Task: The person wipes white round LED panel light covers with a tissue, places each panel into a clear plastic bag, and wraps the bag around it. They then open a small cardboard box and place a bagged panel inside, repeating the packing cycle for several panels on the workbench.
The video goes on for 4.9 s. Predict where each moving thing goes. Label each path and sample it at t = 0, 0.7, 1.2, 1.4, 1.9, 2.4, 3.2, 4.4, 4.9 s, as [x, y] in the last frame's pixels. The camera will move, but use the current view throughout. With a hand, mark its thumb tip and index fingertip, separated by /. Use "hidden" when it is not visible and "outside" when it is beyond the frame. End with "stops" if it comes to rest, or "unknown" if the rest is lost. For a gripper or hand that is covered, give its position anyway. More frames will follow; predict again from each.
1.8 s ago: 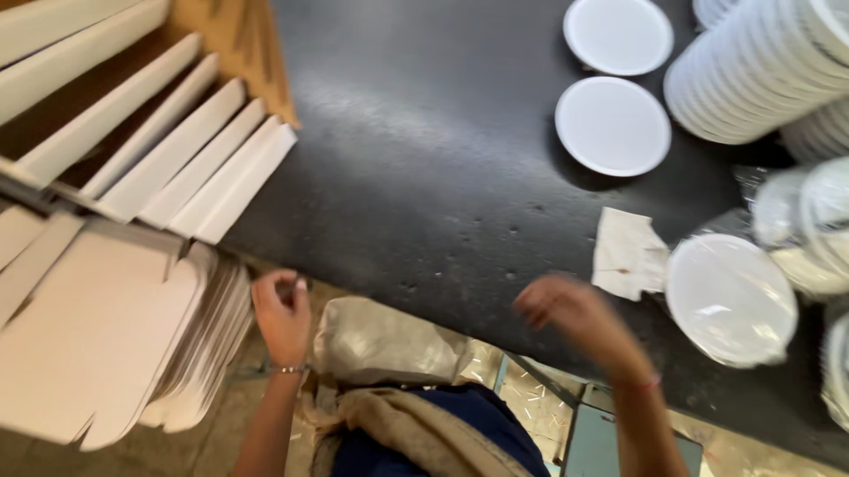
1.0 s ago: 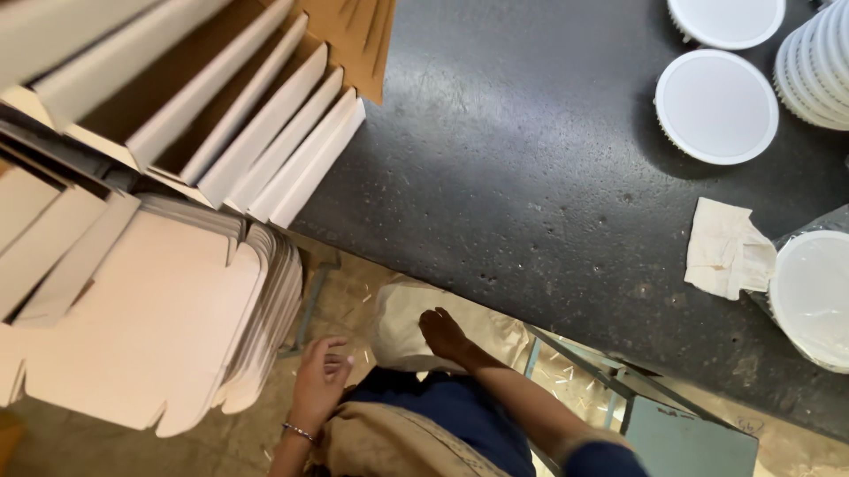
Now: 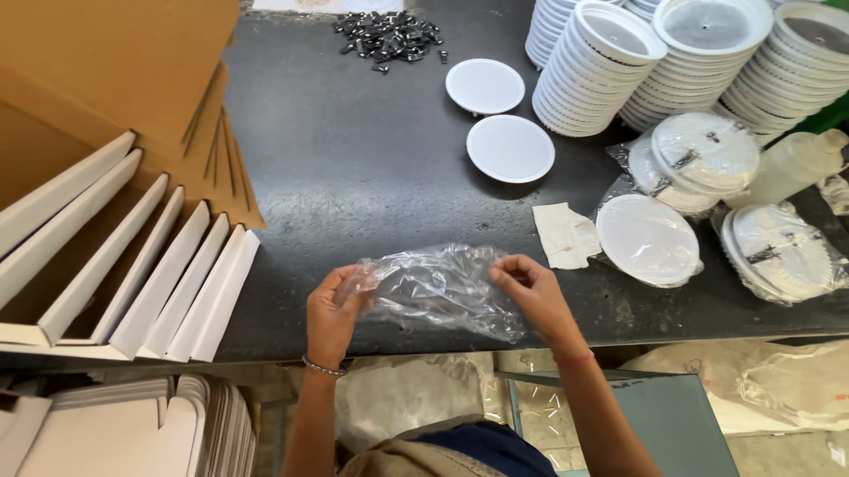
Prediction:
white round LED panel: [511, 148] [511, 148] [511, 148] [511, 148] [511, 148] [511, 148] [512, 147] [495, 284] [484, 288]
clear plastic bag: [440, 291] [484, 294] [455, 288] [433, 282] [409, 256] [402, 260] [395, 252] [376, 262] [381, 255]
left hand: [366, 281]/[364, 270] [405, 276]/[404, 269] [382, 278]/[387, 271] [364, 263]/[366, 258] [328, 236]/[329, 234] [399, 227]/[382, 197] [472, 280]/[438, 232] [440, 255]/[431, 241] [453, 273]/[445, 253]
right hand: [501, 272]/[498, 269] [447, 309]/[428, 274] [424, 284]/[415, 241] [418, 309]/[411, 261] [447, 310]/[431, 283] [453, 317]/[434, 304] [527, 179]/[522, 154] [542, 264]/[528, 269] [527, 268]/[515, 270]

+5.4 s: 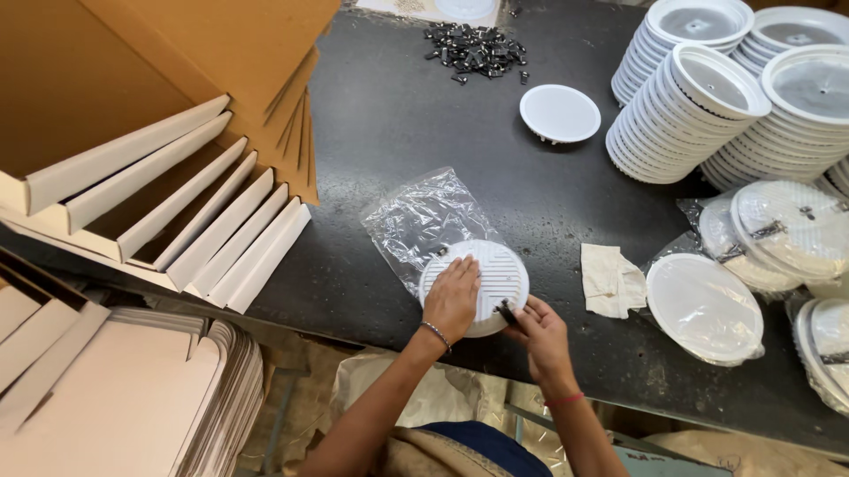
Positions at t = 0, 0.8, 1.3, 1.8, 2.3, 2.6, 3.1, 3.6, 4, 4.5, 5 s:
white round LED panel: [475, 286] [422, 226] [421, 220] [456, 242] [468, 327] [466, 323] [474, 329] [461, 327] [460, 325] [469, 326] [683, 274]
clear plastic bag: [431, 232] [423, 234] [427, 232] [460, 238] [468, 309] [466, 309] [475, 320] [461, 319] [461, 322] [466, 323] [678, 282]
left hand: [479, 282]/[477, 265] [464, 268]/[463, 246] [406, 272]/[425, 233] [427, 236]/[422, 232] [438, 259]/[423, 271] [447, 252]/[434, 252] [493, 280]/[466, 257] [468, 267]/[460, 234] [463, 266]/[467, 263] [459, 264]/[472, 249] [444, 275]/[446, 253]
right hand: [517, 309]/[514, 295] [461, 242]/[452, 236] [454, 236]/[449, 223] [551, 233]/[538, 233] [485, 278]/[472, 275] [473, 278]/[471, 279] [476, 265]/[467, 272] [474, 264]/[465, 276] [476, 261]/[469, 266] [482, 284]/[480, 276] [658, 323]/[688, 284]

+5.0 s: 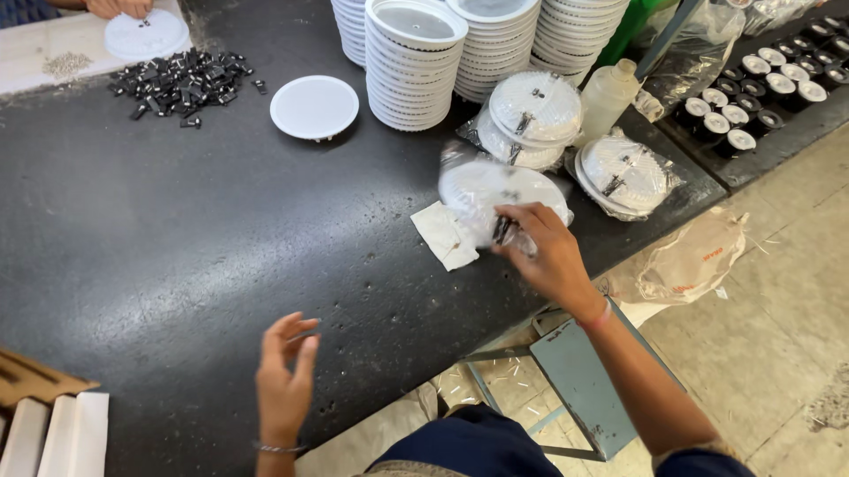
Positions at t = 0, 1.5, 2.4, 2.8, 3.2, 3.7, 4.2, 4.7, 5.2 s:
white round LED panel: [494, 199] [532, 197] stops
white round LED panel: [314, 107] [314, 100] [302, 315] [307, 312] [303, 308] [308, 309] [310, 309] [314, 306] [345, 242]
clear plastic bag: [496, 203] [531, 198] stops
white tissue: [443, 235] [443, 235] [443, 226] [375, 282] [277, 345] [306, 240] [317, 330] [315, 255] [439, 215]
left hand: [310, 339]/[298, 316] [299, 369]/[271, 365] [279, 377]/[269, 363] [286, 361]/[275, 343] [285, 363]/[278, 346] [297, 355]/[280, 344] [282, 359]/[277, 346] [294, 351]/[276, 343] [320, 301]/[274, 288]
right hand: [501, 253]/[500, 210] [311, 133]/[300, 112] [419, 235]/[417, 215] [387, 266]/[370, 262] [303, 363]/[266, 347] [342, 258]/[313, 249] [334, 327]/[298, 322] [342, 270]/[313, 253] [436, 226]/[422, 214]

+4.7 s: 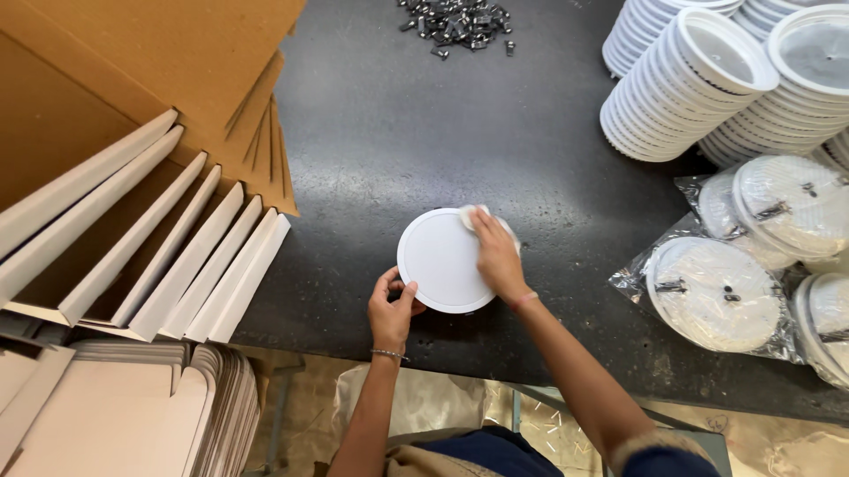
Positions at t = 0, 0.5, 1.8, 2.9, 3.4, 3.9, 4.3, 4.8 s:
white round LED panel: [455, 260] [516, 224] stops
clear plastic bag: hidden hidden [440, 432] [366, 292] [430, 304] [422, 310] [419, 289] [429, 300]
white tissue: [475, 219] [614, 251] [620, 255] stops
left hand: [414, 283]/[403, 267] [459, 258]/[431, 225] [437, 406]/[404, 341] [428, 328]/[430, 306] [394, 370]/[388, 355] [351, 292]/[342, 294] [331, 287]/[337, 286] [346, 271]/[347, 277]
right hand: [486, 244]/[473, 215] [604, 261]/[598, 242] [428, 388]/[414, 375] [425, 343]/[414, 317] [392, 278]/[395, 237] [406, 318]/[398, 277] [434, 311]/[430, 280] [364, 332]/[344, 294]

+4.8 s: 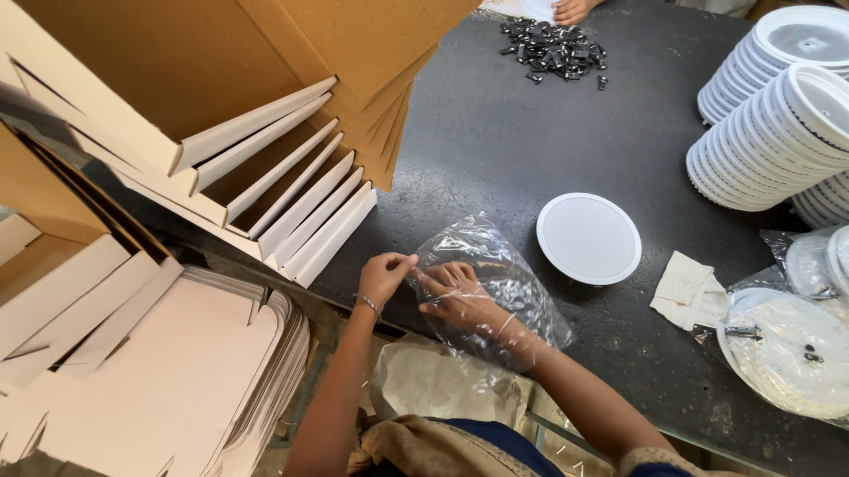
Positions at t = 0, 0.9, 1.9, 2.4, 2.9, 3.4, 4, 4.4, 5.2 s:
white round LED panel: [589, 238] [589, 238] [596, 231] [559, 327] [516, 311] [469, 255] [478, 253] [522, 324] [533, 351]
clear plastic bag: [488, 294] [440, 263] [433, 260] [441, 260] [480, 268] [474, 262] [487, 263] [529, 301] [536, 335]
left hand: [418, 252]/[416, 258] [438, 222]/[427, 192] [492, 315]/[489, 264] [496, 288]/[495, 266] [549, 320]/[547, 293] [540, 333]/[529, 280] [495, 291]/[511, 281] [498, 253]/[498, 262] [530, 276]/[525, 269]
right hand: [422, 310]/[412, 271] [489, 308]/[505, 269] [589, 265]/[592, 249] [626, 327]/[610, 324] [575, 325]/[562, 315] [520, 261]/[510, 257] [535, 277]/[522, 272] [597, 273]/[578, 267] [541, 283]/[530, 283]

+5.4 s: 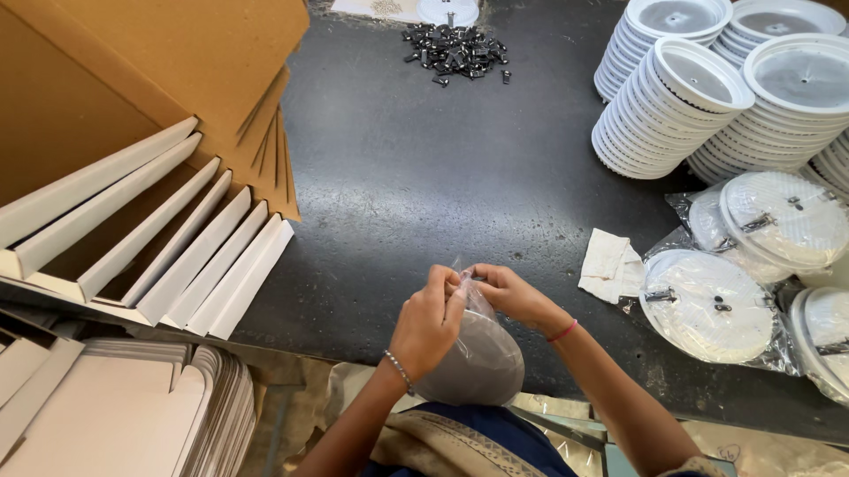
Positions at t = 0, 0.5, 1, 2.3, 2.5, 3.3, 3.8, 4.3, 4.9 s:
white round LED panel: [471, 359] [458, 358] [456, 356] [493, 348] [616, 302] [747, 293] [747, 293] [747, 293] hidden
clear plastic bag: [472, 343] [459, 344] [457, 345] [501, 343] [614, 303] [747, 294] [747, 294] [747, 294] hidden
white tissue: [612, 266] [612, 266] [612, 266] [612, 266] [612, 266] [612, 266] [613, 228] stops
left hand: [470, 295]/[454, 281] [463, 303]/[448, 278] [453, 296]/[458, 292] [399, 270]/[403, 264] [377, 282]/[381, 276] [385, 337]/[390, 334] [337, 385]/[340, 381] [382, 448]/[366, 437] [381, 462]/[355, 412]
right hand: [468, 284]/[458, 286] [463, 287]/[455, 292] [467, 283]/[461, 287] [524, 326]/[532, 301] [703, 305]/[709, 292] [687, 283]/[697, 270] [609, 249]/[605, 239] [471, 451]/[454, 445] [470, 386]/[452, 377]

